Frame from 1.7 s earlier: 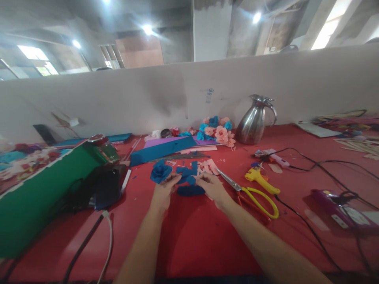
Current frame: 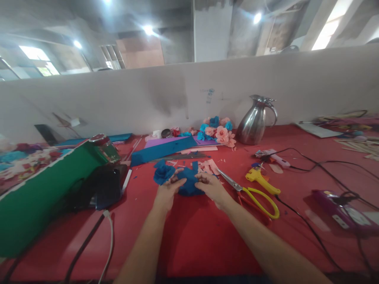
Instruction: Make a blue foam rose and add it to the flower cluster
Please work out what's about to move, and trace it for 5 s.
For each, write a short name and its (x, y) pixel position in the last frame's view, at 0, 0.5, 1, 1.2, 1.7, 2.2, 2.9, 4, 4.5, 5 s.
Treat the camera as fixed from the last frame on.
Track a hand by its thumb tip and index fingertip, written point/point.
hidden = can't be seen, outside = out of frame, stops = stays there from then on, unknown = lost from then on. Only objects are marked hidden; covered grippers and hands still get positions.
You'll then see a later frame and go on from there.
blue foam rose: (163, 173) (169, 180) (162, 175) (165, 172) (163, 172) (168, 181) (168, 169) (172, 169) stops
blue foam petal: (188, 181) (190, 184) (188, 179) (191, 185) (190, 184) (195, 179) (196, 174) (193, 176) stops
scissors with yellow and red handles: (246, 193) (246, 193) (246, 193) (246, 193) (246, 193) (246, 193) (246, 193) (243, 191) (232, 225) (216, 212)
left hand: (187, 179)/(183, 169) (186, 181)/(183, 176) (182, 172)/(183, 170) (185, 175)/(186, 172) (186, 178)/(184, 172) (190, 180)/(189, 175) (193, 173)/(189, 172) (191, 173)/(184, 173) unknown
right hand: (195, 184)/(193, 179) (195, 182)/(195, 183) (196, 181)/(195, 181) (198, 182)/(195, 182) (196, 183)/(196, 182) (199, 178)/(198, 176) (198, 175)/(200, 168) (255, 207)/(243, 189) (236, 237)/(233, 220) (216, 211)/(214, 213)

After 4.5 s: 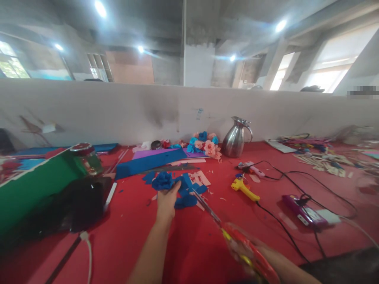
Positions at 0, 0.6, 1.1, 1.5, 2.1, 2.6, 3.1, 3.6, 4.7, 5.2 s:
blue foam petal: (186, 186) (185, 186) (187, 185) (187, 185) (187, 185) (188, 186) (188, 186) (187, 187) (186, 181) (193, 191)
scissors with yellow and red handles: (225, 230) (211, 217) (210, 215) (210, 216) (211, 217) (213, 216) (214, 216) (217, 216) (220, 188) (217, 186)
right hand: (230, 242)/(224, 228) (211, 218)/(208, 222) (211, 213)/(207, 223) (211, 214)/(205, 215) (212, 217)/(207, 214) (214, 216)/(208, 216) (213, 219)/(208, 211) (217, 217)/(210, 214) (201, 186)/(198, 178) (195, 196)/(192, 187)

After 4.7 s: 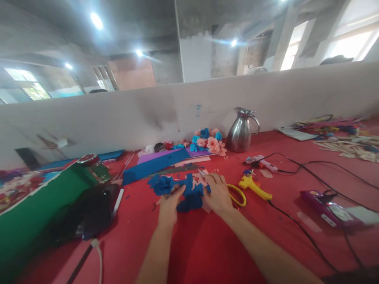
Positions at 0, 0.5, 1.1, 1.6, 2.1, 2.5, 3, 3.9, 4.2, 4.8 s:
blue foam rose: (162, 185) (167, 189) (174, 193) (200, 193) (200, 193) (202, 194) (203, 194) (190, 188) (182, 188) (185, 179)
blue foam petal: (187, 185) (195, 194) (199, 196) (214, 220) (213, 219) (213, 218) (213, 219) (207, 205) (202, 196) (202, 180)
yellow hot glue gun: (250, 183) (250, 183) (250, 183) (262, 178) (237, 225) (236, 224) (240, 224) (250, 185) (245, 185) (245, 185)
right hand: (204, 188)/(201, 179) (197, 200)/(194, 190) (228, 189)/(224, 182) (262, 190)/(259, 183) (235, 237)/(225, 224) (233, 237)/(228, 231) (238, 237)/(231, 233) (253, 194)/(254, 189) (235, 185)/(231, 177) (204, 175)/(202, 180)

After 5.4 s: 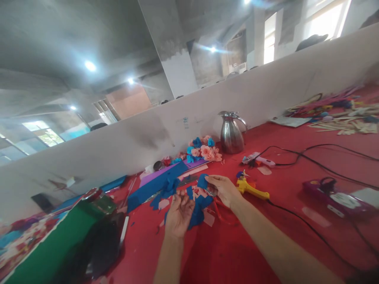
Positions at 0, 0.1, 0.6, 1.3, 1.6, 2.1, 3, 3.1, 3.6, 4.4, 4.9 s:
blue foam rose: (171, 187) (172, 188) (177, 193) (181, 194) (184, 194) (185, 195) (185, 197) (185, 197) (186, 197) (187, 189) (189, 188)
blue foam petal: (203, 182) (202, 183) (195, 188) (194, 189) (194, 189) (193, 190) hidden hidden hidden hidden hidden
left hand: (179, 192)/(179, 193) (180, 193)/(180, 194) (186, 196)/(185, 198) (191, 196)/(189, 199) (194, 199)/(190, 197) (194, 199)/(191, 202) (191, 199)/(191, 200) (192, 199)/(190, 199) (194, 201)/(192, 200) stops
right hand: (203, 177)/(206, 180) (203, 178)/(205, 180) (198, 186)/(200, 186) (197, 187)/(196, 189) (196, 187)/(195, 190) (195, 189)/(193, 192) (189, 201)/(190, 197) (189, 202)/(189, 200) (189, 202)/(189, 200) (193, 197)/(191, 198) (192, 197)/(192, 196)

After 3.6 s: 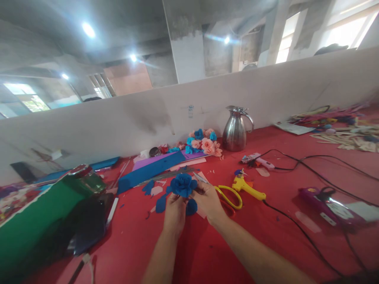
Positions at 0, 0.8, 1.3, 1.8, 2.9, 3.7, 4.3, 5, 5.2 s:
blue foam rose: (183, 186) (184, 178) (186, 178) (185, 179) (184, 181) (184, 185) (185, 186) (183, 179) (184, 180)
left hand: (190, 191)/(188, 190) (187, 189)/(187, 190) (188, 190)/(189, 188) (189, 190)/(187, 189) (189, 192)/(186, 194) (186, 192)/(183, 198) (186, 195)/(181, 203) (186, 188)/(186, 193) (188, 189)/(185, 196)

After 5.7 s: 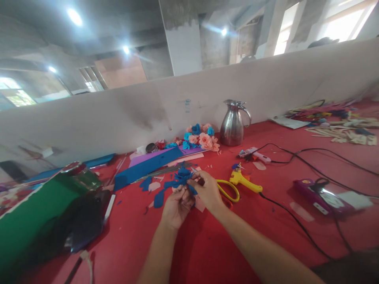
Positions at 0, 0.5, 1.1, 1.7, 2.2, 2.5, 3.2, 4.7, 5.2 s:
blue foam rose: (183, 175) (183, 175) (177, 175) (174, 174) (175, 173) (179, 174) stops
yellow hot glue gun: (240, 179) (240, 179) (240, 179) (237, 178) (210, 181) (206, 187) stops
left hand: (187, 186)/(185, 190) (186, 186)/(185, 190) (183, 184)/(182, 186) (178, 186)/(177, 187) (180, 187)/(178, 188) (183, 186)/(181, 189) stops
right hand: (189, 180)/(192, 181) (189, 180)/(191, 182) (197, 175)/(194, 174) (249, 186)/(245, 178) (213, 192)/(218, 197) (211, 198)/(208, 196) (207, 198)/(206, 196) (204, 200)/(203, 192) (204, 200)/(203, 192)

